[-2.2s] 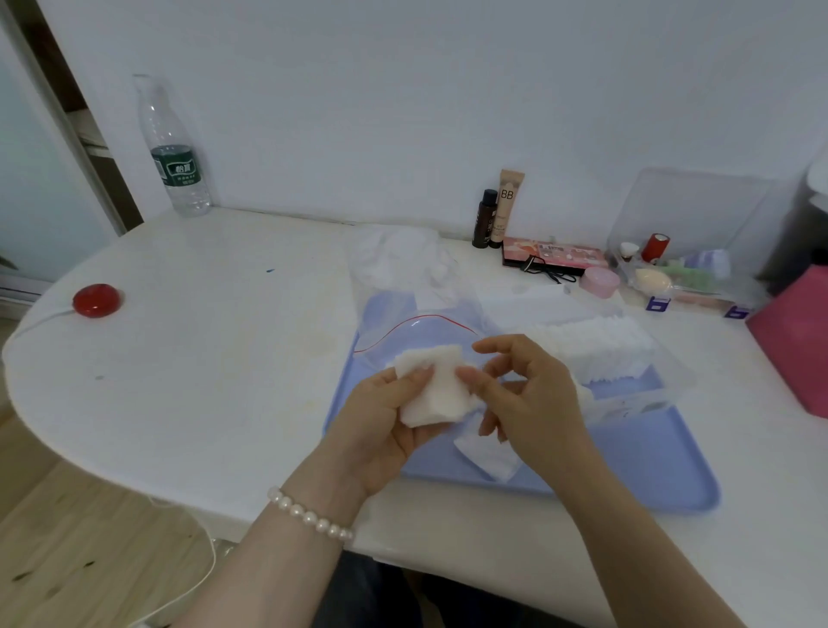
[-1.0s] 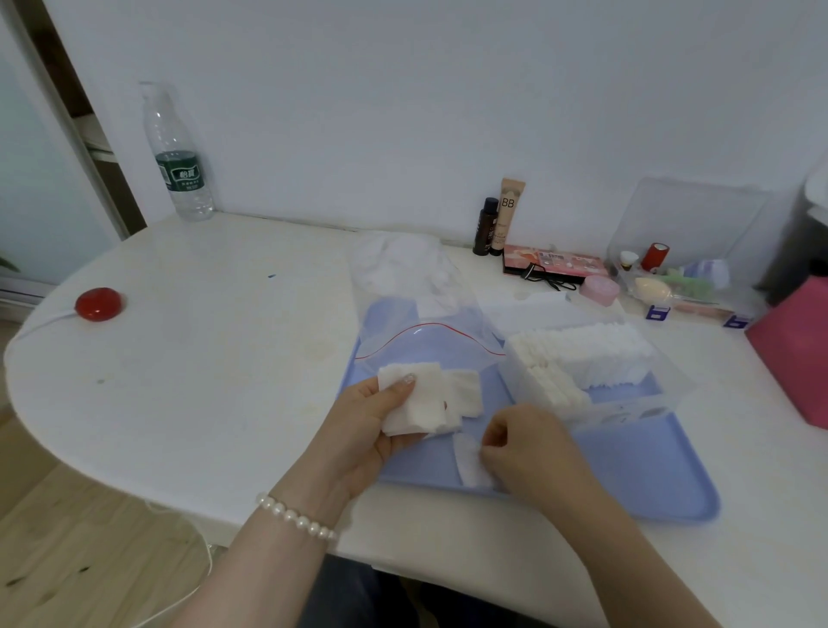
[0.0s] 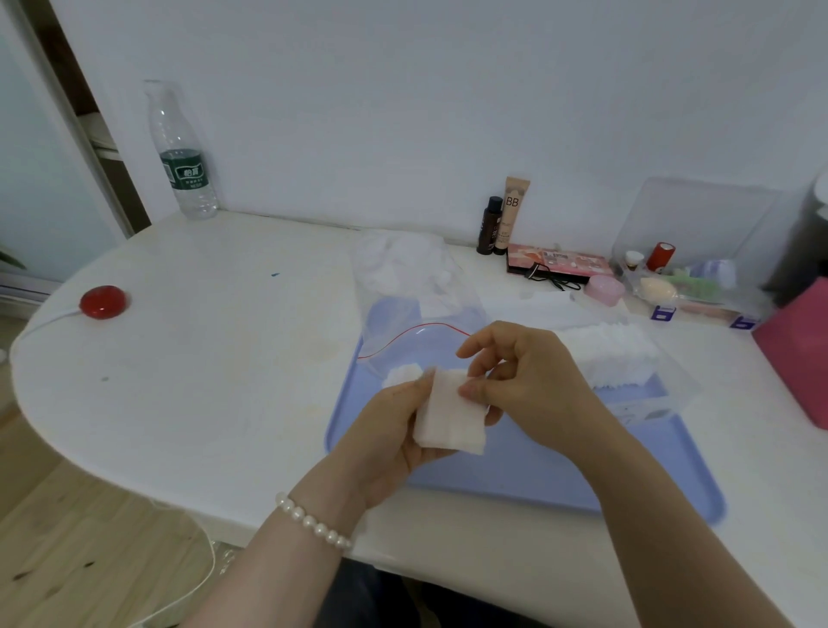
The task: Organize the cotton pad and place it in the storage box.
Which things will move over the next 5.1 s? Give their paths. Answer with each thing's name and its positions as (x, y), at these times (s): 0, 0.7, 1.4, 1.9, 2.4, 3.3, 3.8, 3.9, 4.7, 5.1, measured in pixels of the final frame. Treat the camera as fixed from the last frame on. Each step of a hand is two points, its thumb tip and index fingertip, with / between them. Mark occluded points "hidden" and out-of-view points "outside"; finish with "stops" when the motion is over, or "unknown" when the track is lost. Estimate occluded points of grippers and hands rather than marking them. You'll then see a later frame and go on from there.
stack of cream cotton pads: (446, 414) (390, 392) (423, 401) (439, 396) (421, 393) (419, 393) (440, 393) (438, 394) (369, 388) (377, 387)
square cotton pad: (463, 390) (458, 390) (490, 366) (449, 390) hidden hidden hidden hidden hidden hidden
square cotton pad: (449, 419) (449, 419) (449, 419) (449, 419) (449, 419) (479, 371) (442, 389) (439, 391) hidden hidden
square cotton pad: hidden hidden hidden hidden hidden hidden hidden hidden (422, 390) (464, 366)
left hand: (438, 370)/(471, 378) (404, 408)/(413, 386) (426, 407)/(442, 390) (436, 388)/(462, 375) (435, 397)/(451, 382) (430, 395)/(441, 381) (420, 374)/(459, 375) (409, 361)/(456, 373) (375, 366)/(386, 364) (386, 366)/(395, 364)
right hand: (464, 388)/(459, 362) (476, 394)/(490, 402) (487, 358)/(485, 339) (442, 376)/(451, 356) (446, 363)/(455, 354) (500, 372)/(498, 383) (461, 386)/(465, 397) (458, 390)/(463, 400) (412, 391)/(435, 389) (446, 378)/(474, 384)

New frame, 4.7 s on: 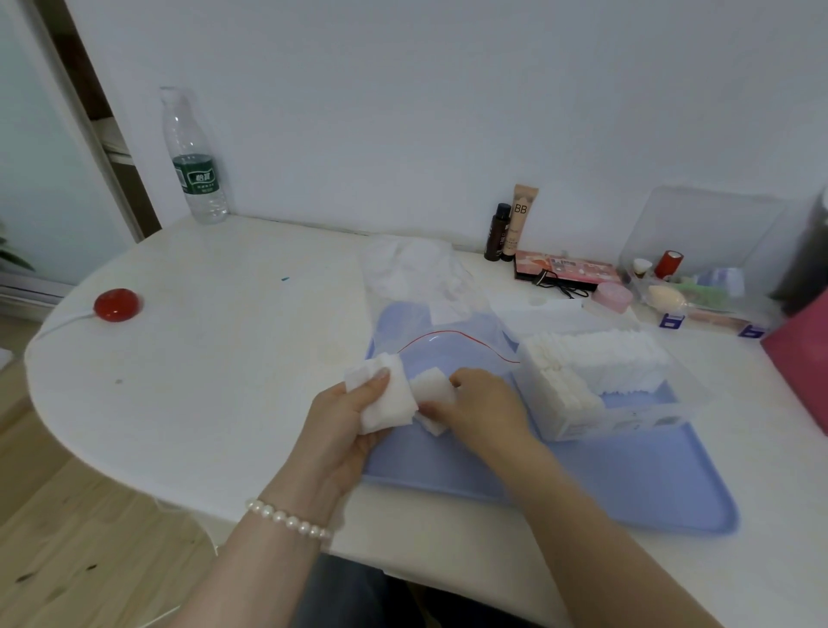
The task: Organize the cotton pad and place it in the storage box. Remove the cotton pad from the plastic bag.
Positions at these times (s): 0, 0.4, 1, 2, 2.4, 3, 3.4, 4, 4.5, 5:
stack of cream cotton pads: (382, 394) (390, 393) (485, 393) (531, 398) (611, 355) (638, 359) (630, 366) (592, 373) (602, 389) hidden
square cotton pad: (433, 396) (477, 373) (491, 391) hidden hidden hidden hidden hidden hidden hidden
left hand: (388, 372)/(399, 370) (400, 372)/(408, 370) (474, 375)/(503, 373) (537, 387)/(544, 366) (613, 371)/(587, 337) (610, 371)/(604, 360) (610, 407)/(587, 395) (593, 390)/(588, 348) (628, 404)/(597, 340) (629, 412)/(600, 348)
right hand: (423, 397)/(447, 396) (459, 385)/(488, 390) (493, 361)/(496, 401) (535, 335)/(531, 349) (636, 338)/(656, 331) (631, 343)/(655, 344) (622, 368)/(656, 355) (596, 389)/(607, 375) (595, 355)/(602, 391) (625, 387)/(641, 406)

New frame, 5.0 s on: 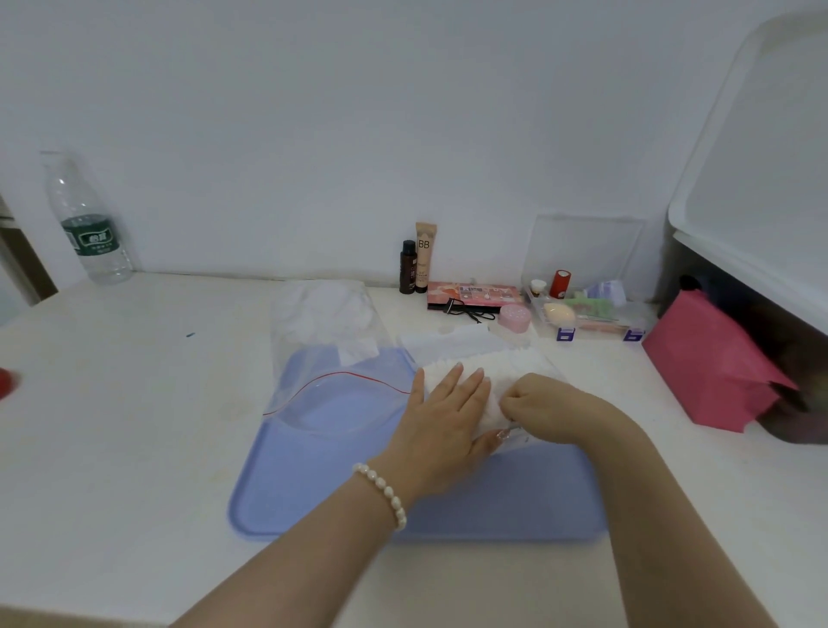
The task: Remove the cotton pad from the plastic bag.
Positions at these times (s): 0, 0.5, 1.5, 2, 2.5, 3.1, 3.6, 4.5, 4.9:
clear zip plastic bag: (331, 347) (331, 347) (334, 323) (324, 316) (313, 310) (311, 309) (312, 321) (320, 342) (320, 342)
loose bunch of white cotton pads: hidden hidden hidden hidden hidden hidden (349, 389) (337, 441) (337, 441)
stack of white cotton pads: hidden hidden hidden hidden hidden hidden hidden (404, 408) (387, 431)
left hand: (502, 431)/(488, 371) (496, 450)/(494, 416) (294, 353)/(319, 291) (293, 372)/(327, 318) (275, 358)/(317, 310) (287, 345)/(310, 284) (305, 380)/(331, 339) (309, 455)/(318, 415) (365, 423)/(361, 405)
right hand: (510, 405)/(519, 422) (534, 395)/(515, 401) (338, 361)/(343, 323) (316, 328)/(319, 319) (303, 329)/(332, 348) (306, 326)/(293, 342) (378, 433)/(356, 430) (401, 411)/(402, 427) (373, 435)/(371, 378)

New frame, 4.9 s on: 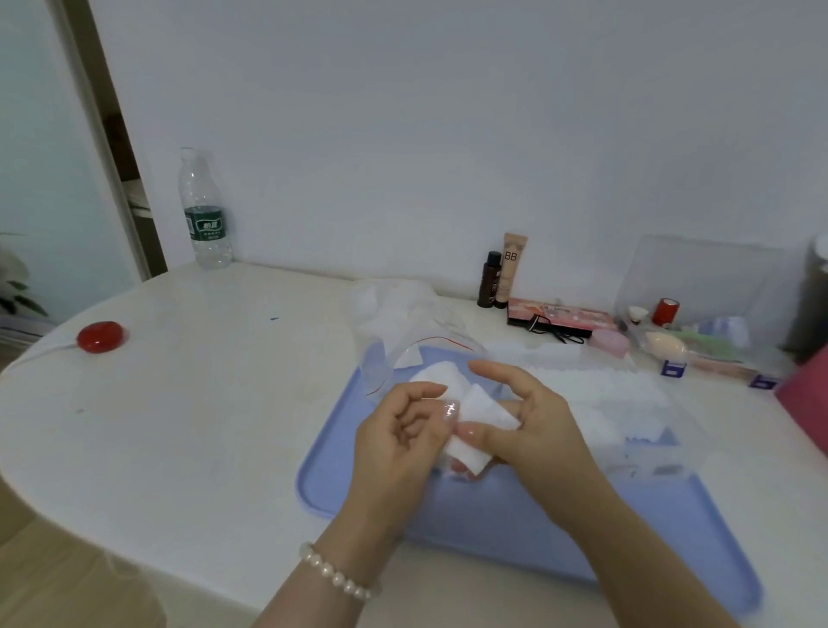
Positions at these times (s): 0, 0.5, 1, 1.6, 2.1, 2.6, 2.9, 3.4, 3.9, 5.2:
stack of white cotton pads: (476, 429) (374, 419) (382, 432) (385, 410) (445, 409) (453, 425) (445, 410) (444, 421) (379, 413) (411, 410)
white cotton pad: (440, 382) (440, 382) (442, 392) (477, 371) (451, 402) (474, 395) (463, 404) hidden hidden hidden
left hand: (456, 413)/(449, 395) (394, 395)/(385, 403) (385, 403)/(383, 410) (384, 380)/(391, 390) (453, 400)/(465, 387) (466, 466)/(490, 409) (462, 451)/(483, 387) (450, 401)/(472, 387) (380, 398)/(403, 386) (383, 373)/(432, 381)
right hand: (459, 432)/(463, 368) (481, 368)/(466, 358) (449, 400)/(434, 357) (501, 357)/(507, 346) (463, 380)/(474, 356) (481, 375)/(494, 355) (465, 385)/(477, 364) (455, 387)/(461, 371) (452, 426)/(442, 424) (427, 421)/(443, 412)

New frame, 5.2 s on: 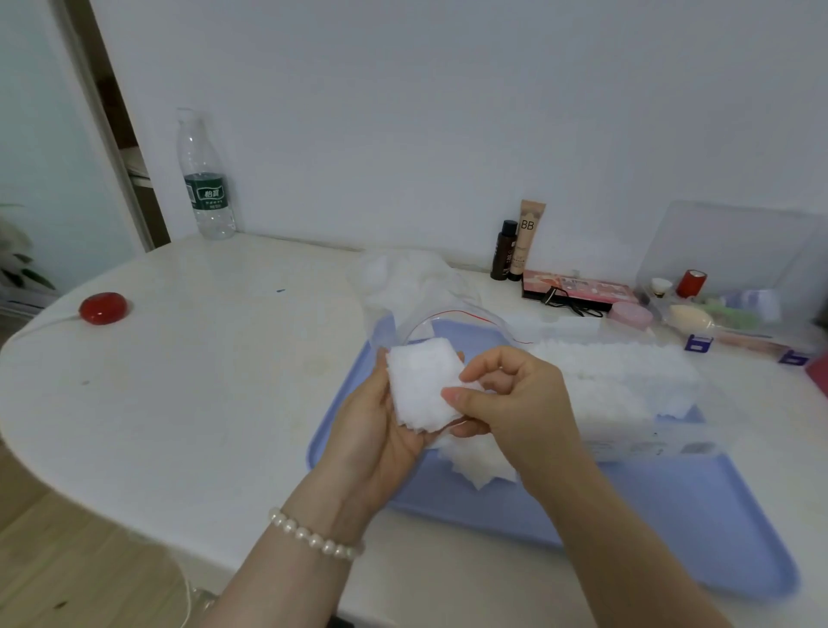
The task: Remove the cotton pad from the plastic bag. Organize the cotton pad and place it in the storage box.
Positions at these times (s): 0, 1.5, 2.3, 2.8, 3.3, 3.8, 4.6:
stack of white cotton pads: (426, 385) (417, 387) (433, 393) (442, 398) (444, 403) (436, 390) (447, 400)
white cotton pad: hidden hidden hidden (496, 349) (451, 398) hidden hidden
left hand: (396, 346)/(447, 355) (419, 362)/(445, 356) (430, 366)/(471, 375) (443, 387)/(473, 365) (429, 374)/(486, 377) (431, 351)/(473, 357) (443, 381)/(481, 373)
right hand: (444, 396)/(461, 386) (452, 389)/(464, 382) (449, 370)/(438, 393) (500, 334)/(497, 360) (450, 381)/(468, 391) (440, 376)/(480, 396) (494, 331)/(483, 353)

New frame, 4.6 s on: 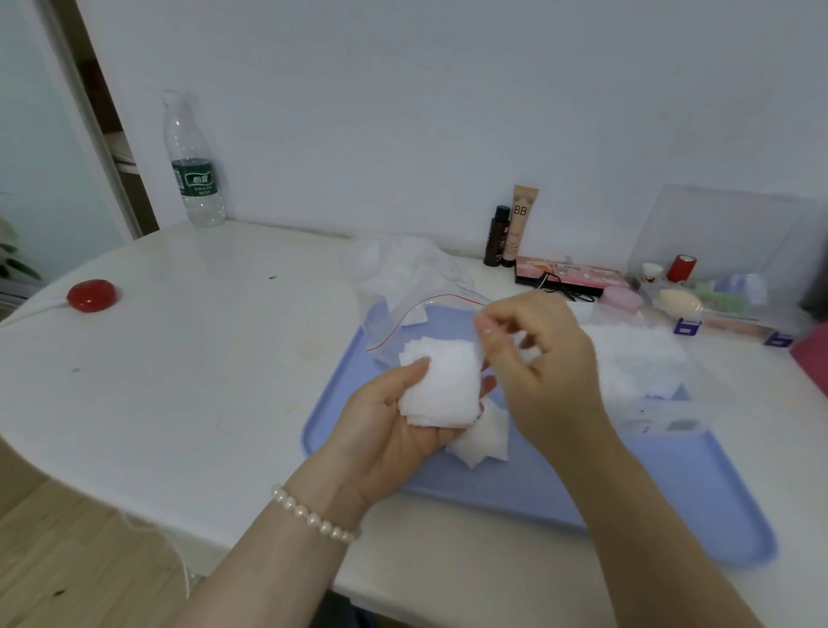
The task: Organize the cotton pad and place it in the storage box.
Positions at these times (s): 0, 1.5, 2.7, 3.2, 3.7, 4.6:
stack of white cotton pads: (440, 382) (426, 364) (375, 355) (378, 356) (425, 368) (405, 363)
white cotton pad: hidden hidden (432, 398) (460, 359) (430, 361) hidden
left hand: (435, 363)/(473, 355) (438, 349)/(458, 346) (390, 347)/(402, 326) (395, 348)/(402, 325) (434, 355)/(460, 338) (420, 356)/(434, 338)
right hand: (485, 312)/(475, 334) (442, 342)/(431, 353) (449, 363)/(456, 355) (476, 331)/(474, 344) (450, 330)/(443, 347) (478, 418)/(452, 383)

